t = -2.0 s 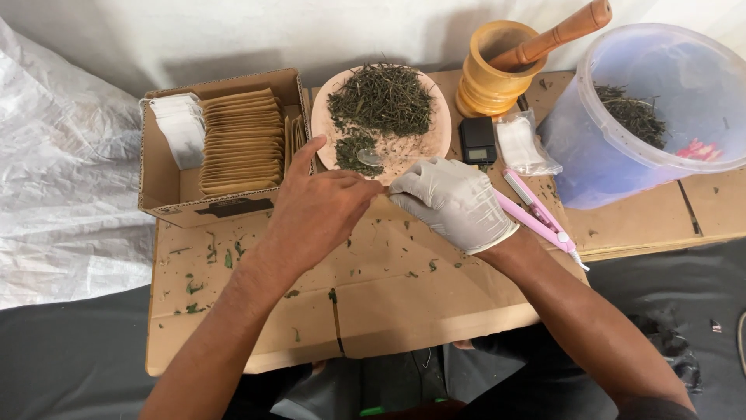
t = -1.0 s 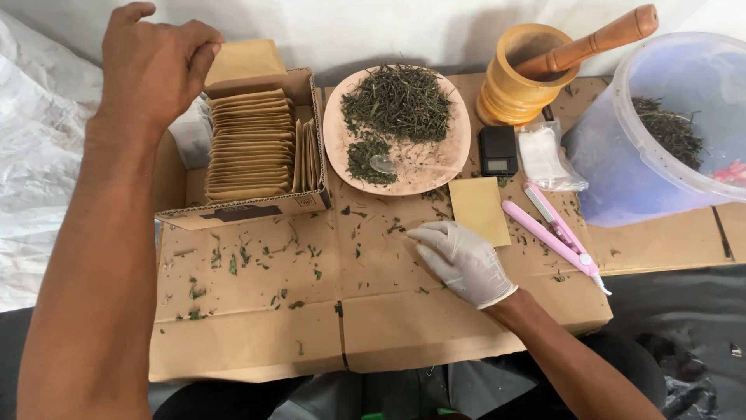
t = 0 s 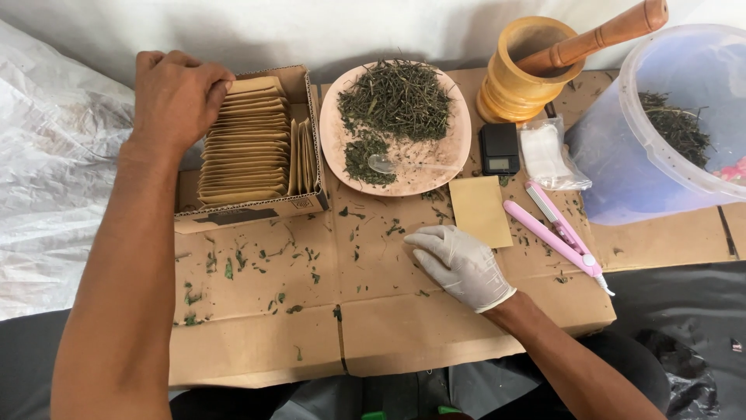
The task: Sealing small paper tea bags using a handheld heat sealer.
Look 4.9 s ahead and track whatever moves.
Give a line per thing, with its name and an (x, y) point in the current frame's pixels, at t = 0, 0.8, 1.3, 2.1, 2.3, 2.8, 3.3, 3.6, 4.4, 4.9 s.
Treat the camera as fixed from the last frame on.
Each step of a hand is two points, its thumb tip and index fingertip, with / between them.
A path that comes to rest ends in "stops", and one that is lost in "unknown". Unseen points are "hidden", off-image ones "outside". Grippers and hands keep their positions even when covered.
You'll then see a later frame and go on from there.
white paper tea bag: hidden hidden hidden hidden hidden hidden (174, 132) (166, 108) (424, 230) (428, 226)
left hand: (225, 84)/(230, 78) (164, 69)/(176, 56) (189, 96)/(198, 87) (183, 129)/(157, 113) (205, 137)/(168, 140) (188, 142)/(177, 143) (166, 133)/(166, 138) (150, 113)/(146, 125) (404, 229)/(413, 230) (420, 225)/(392, 213)
right hand: (417, 252)/(408, 239) (416, 251)/(407, 238) (414, 241)/(401, 232) (413, 240)/(401, 233) (413, 241)/(400, 234) (412, 242)/(401, 234) (412, 243)/(402, 235) (413, 242)/(401, 234) (427, 225)/(420, 193) (440, 206)/(438, 207)

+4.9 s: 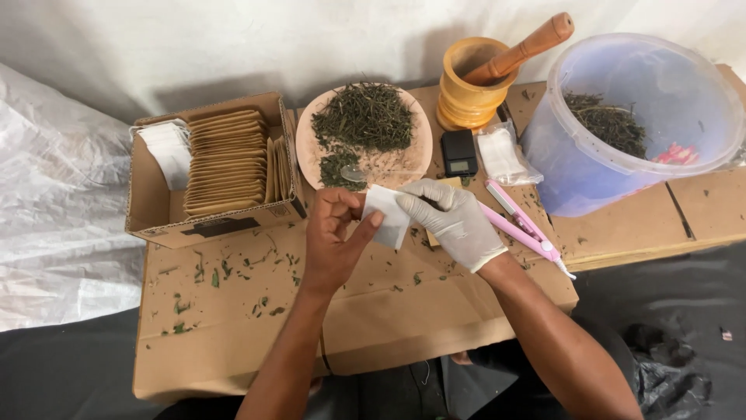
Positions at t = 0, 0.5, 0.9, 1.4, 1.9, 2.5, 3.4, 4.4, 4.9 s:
white paper tea bag: (386, 216) (383, 217) (368, 218) (363, 223) (380, 232) (387, 234) (389, 235) (383, 236) (382, 238)
pink handheld heat sealer: (519, 223) (519, 223) (509, 216) (531, 215) (448, 233) (416, 226) (407, 228) (400, 223) (399, 223)
left hand: (378, 215)/(352, 207) (370, 213)/(378, 196) (358, 214)/(362, 186) (352, 220)/(355, 189) (376, 231)/(378, 202) (383, 236)/(383, 203) (383, 236)/(379, 201) (377, 236)/(373, 206) (372, 235)/(375, 225)
right hand: (394, 198)/(394, 200) (408, 197)/(399, 187) (487, 218)/(503, 192) (512, 230)/(532, 205) (429, 257)/(437, 216) (396, 241)/(402, 211) (399, 238)/(399, 212) (393, 237)/(395, 208) (392, 236)/(395, 206)

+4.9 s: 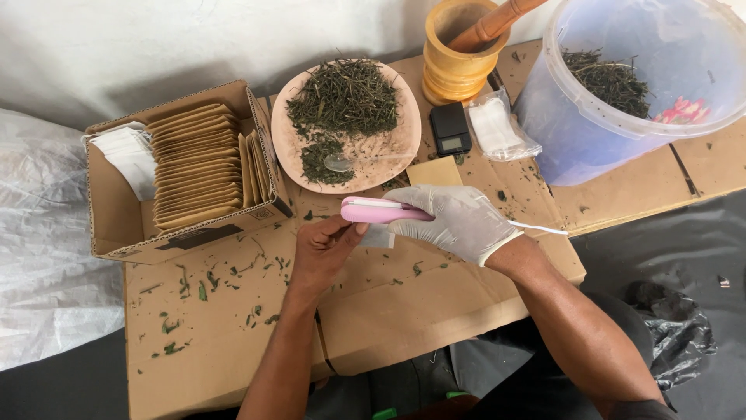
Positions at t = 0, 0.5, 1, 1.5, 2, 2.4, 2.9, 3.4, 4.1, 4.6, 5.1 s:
white paper tea bag: (377, 230) (374, 230) (371, 234) (370, 234) (369, 233) (360, 222) (365, 224) (365, 225) (366, 227) (360, 226) (360, 225)
left hand: (365, 228)/(367, 217) (366, 231)/(364, 195) (365, 231)/(361, 202) (362, 230)/(359, 204) (358, 229)/(357, 205) (364, 227)/(360, 202) (367, 223)/(363, 207) stops
right hand: (386, 231)/(387, 196) (387, 234)/(383, 200) (388, 236)/(382, 199) (389, 234)/(388, 212) (388, 233)/(384, 211) (383, 225)/(386, 198) (377, 227)/(382, 199) (372, 226)/(379, 201) (370, 225)/(371, 206) stops

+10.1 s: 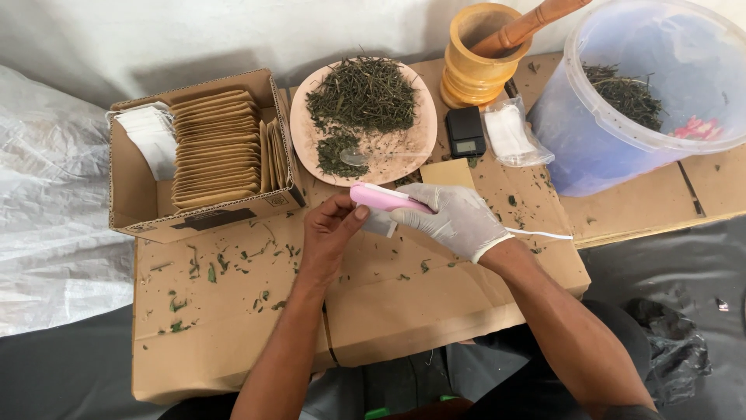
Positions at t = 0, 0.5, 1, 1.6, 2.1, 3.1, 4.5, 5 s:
white paper tea bag: (379, 218) (379, 218) (379, 215) (378, 215) (380, 218) (371, 199) stops
pink handheld heat sealer: (397, 202) (396, 201) (396, 201) (393, 202) (394, 205) (527, 195) (528, 211) (528, 211)
brown paper envelope: (448, 177) (448, 177) (448, 177) (448, 177) (448, 177) (448, 177) (451, 193) (451, 191)
left hand: (367, 206)/(368, 209) (366, 203)/(371, 204) (369, 207)/(366, 204) (368, 206)/(369, 205) (375, 207)/(373, 203) (361, 197)/(362, 196) stops
right hand: (389, 214)/(392, 194) (386, 212)/(389, 193) (386, 213)/(393, 193) (386, 214)/(390, 193) (386, 216)/(391, 193) (507, 207)/(528, 181) (454, 227)/(458, 209) (462, 219)/(463, 216)

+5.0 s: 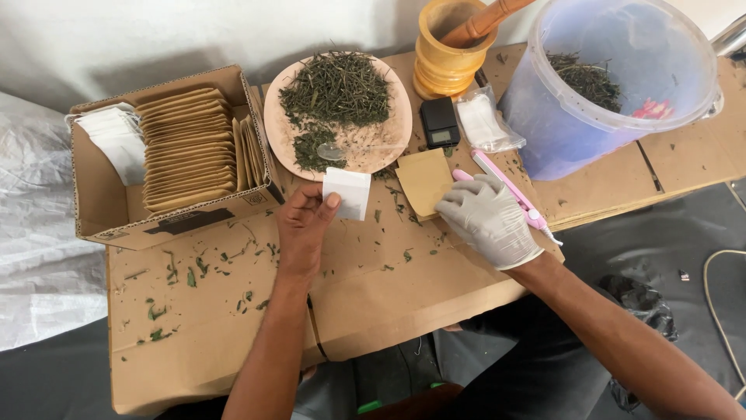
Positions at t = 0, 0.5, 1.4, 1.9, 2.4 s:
white paper tea bag: (346, 194) (345, 196) (372, 220) (372, 218) (418, 154)
brown paper envelope: (428, 182) (428, 171) (337, 241) (324, 220) (306, 219)
left hand: (337, 194)/(337, 191) (337, 195)/(337, 189) (367, 223)/(367, 216) (366, 221)/(366, 215) (333, 203)/(334, 194)
right hand: (440, 209)/(442, 206) (466, 164)/(459, 159) (396, 197)/(385, 189) (374, 215)/(365, 177) (441, 150)/(428, 146)

